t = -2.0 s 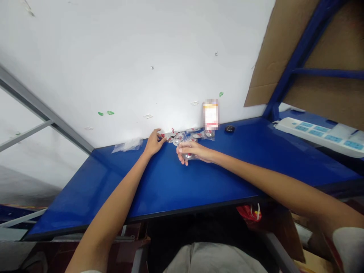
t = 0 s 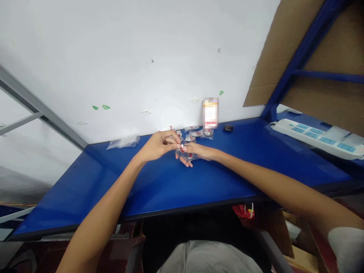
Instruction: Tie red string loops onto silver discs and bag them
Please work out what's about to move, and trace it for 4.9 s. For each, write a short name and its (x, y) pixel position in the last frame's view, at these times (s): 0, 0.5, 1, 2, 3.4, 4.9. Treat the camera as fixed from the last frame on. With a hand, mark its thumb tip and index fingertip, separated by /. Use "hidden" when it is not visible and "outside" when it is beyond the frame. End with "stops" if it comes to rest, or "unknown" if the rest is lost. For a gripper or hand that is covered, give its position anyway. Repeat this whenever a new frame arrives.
clear plastic bag with silver disc: (187, 155) (189, 149) (188, 154) (184, 145) (182, 146) (192, 138)
silver disc with red loop: (181, 149) (189, 150) (187, 154) (185, 146) (182, 144) hidden
left hand: (183, 147)/(182, 146) (176, 134)/(180, 137) (183, 142)/(180, 142) (173, 136)/(177, 136) (177, 140)/(179, 140) (175, 145)/(182, 141)
right hand: (181, 148)/(178, 159) (184, 138)/(179, 151) (183, 155)/(177, 152) (188, 134)/(184, 133) (187, 141)/(180, 141) (196, 149)/(194, 148)

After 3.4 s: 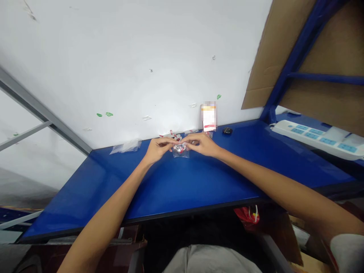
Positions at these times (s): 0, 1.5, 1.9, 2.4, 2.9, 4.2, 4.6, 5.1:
clear plastic bag with silver disc: (181, 149) (191, 142) (190, 141) (190, 140) (189, 141) (189, 141) hidden hidden
clear plastic bag: hidden hidden hidden hidden hidden (127, 138) (176, 133) (182, 142)
left hand: (176, 144)/(178, 143) (175, 148)/(181, 145) (170, 144)/(173, 141) (178, 147)/(179, 143) (138, 143)/(131, 142) (121, 138)/(123, 132) (171, 135)/(171, 134) (187, 148)/(184, 144)
right hand: (186, 145)/(179, 144) (196, 152)/(194, 151) (192, 150)/(192, 149) (191, 145)/(192, 148) (192, 145)/(191, 147) (192, 141)/(191, 144) (179, 152)/(180, 124) (184, 150)/(180, 133)

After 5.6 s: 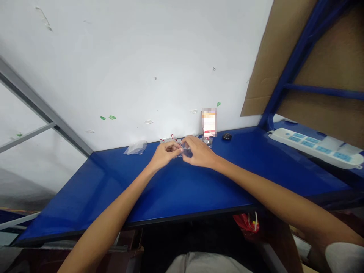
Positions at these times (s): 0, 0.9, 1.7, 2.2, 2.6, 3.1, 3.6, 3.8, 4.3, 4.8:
clear plastic bag: (184, 149) (183, 147) (186, 146) (186, 145) (185, 148) (191, 146) (190, 147) (190, 148) (188, 166) (188, 168)
silver disc with red loop: hidden (172, 146) (172, 142) (180, 144) (185, 148) hidden hidden hidden (193, 169) (194, 171)
silver disc with red loop: hidden hidden hidden hidden hidden (173, 147) (166, 138) (169, 136) (178, 153) (180, 165)
left hand: (184, 151)/(182, 152) (172, 149)/(175, 144) (172, 143)/(171, 145) (177, 143)/(174, 142) (182, 145)/(181, 145) (174, 150)/(176, 147) (165, 135)/(164, 138) (167, 134)/(162, 136) (177, 152)/(175, 147) (184, 164)/(182, 162)
right hand: (184, 154)/(182, 147) (188, 153)/(186, 148) (188, 152)/(187, 146) (187, 152)/(185, 143) (185, 154)/(184, 147) (185, 145)/(185, 143) (183, 151)/(183, 149) (184, 150)/(184, 150) (184, 163)/(179, 169) (186, 168)/(173, 174)

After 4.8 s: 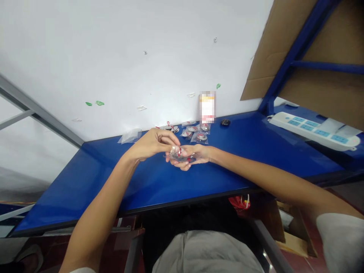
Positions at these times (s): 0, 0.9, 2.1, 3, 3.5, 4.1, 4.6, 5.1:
clear plastic bag: (185, 155) (192, 151) (181, 138) (177, 140) (176, 146) (179, 148) (178, 147) (174, 141)
silver disc with red loop: (191, 158) hidden hidden (180, 143) (181, 148) (181, 150) (181, 149) (178, 143)
silver disc with red loop: (176, 152) hidden hidden (179, 140) (180, 146) (181, 149) (181, 147) (177, 142)
left hand: (180, 151)/(179, 150) (181, 148)/(182, 144) (167, 128)/(169, 129) (165, 131)/(176, 138) (173, 148)/(178, 145) (177, 153)/(179, 152) (178, 147)/(178, 147) (169, 134)/(176, 136)
right hand: (183, 155)/(169, 162) (179, 148)/(179, 151) (176, 142)/(174, 138) (173, 153)/(171, 144) (175, 157)/(170, 145) (175, 161)/(170, 149) (176, 158)/(172, 148) (174, 153)/(170, 137)

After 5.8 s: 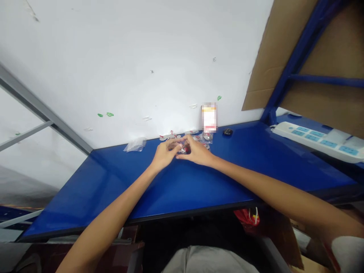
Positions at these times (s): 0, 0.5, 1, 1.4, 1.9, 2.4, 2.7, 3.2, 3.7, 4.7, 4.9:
clear plastic bag: (183, 147) (183, 147) (182, 149) (183, 148) (182, 150) (182, 145) (183, 145) (190, 143) (193, 147) (190, 148) (190, 148)
left hand: (184, 145)/(183, 141) (181, 145)/(179, 138) (177, 141)/(180, 140) (181, 143)/(178, 139) (181, 145)/(179, 145) (174, 140)/(183, 138) (181, 145)/(182, 143) (181, 155)/(185, 152) (194, 159)/(197, 152) (144, 144)/(139, 147) (143, 141)/(139, 147)
right hand: (178, 156)/(181, 141) (182, 143)/(185, 144) (185, 139)/(183, 140) (183, 143)/(182, 138) (183, 145)/(181, 141) (189, 140)/(183, 142) (186, 145)/(180, 143) (199, 147)/(196, 151) (199, 146)/(196, 149) (194, 148)/(190, 151) (193, 148)/(190, 151)

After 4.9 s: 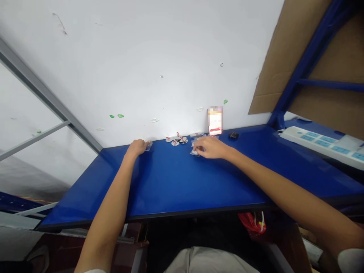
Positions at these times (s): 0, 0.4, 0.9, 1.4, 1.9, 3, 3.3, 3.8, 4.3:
clear plastic bag: (147, 146) (148, 144) (146, 142) (141, 134) (182, 139) (190, 146) (191, 146) (188, 144) (186, 149)
left hand: (149, 141)/(145, 148) (152, 148)/(147, 149) (148, 144)/(145, 142) (134, 130)/(135, 131) (181, 141)/(178, 142) (191, 146)/(184, 149) (192, 148)/(186, 150) (181, 141)/(180, 145) (174, 143)/(176, 140)
right hand: (199, 150)/(196, 152) (199, 150)/(195, 152) (199, 150)/(195, 153) (198, 148)/(195, 151) (185, 153)/(188, 129) (190, 152)/(187, 139) (188, 153)/(187, 142) (192, 150)/(191, 143) (190, 154)/(189, 147)

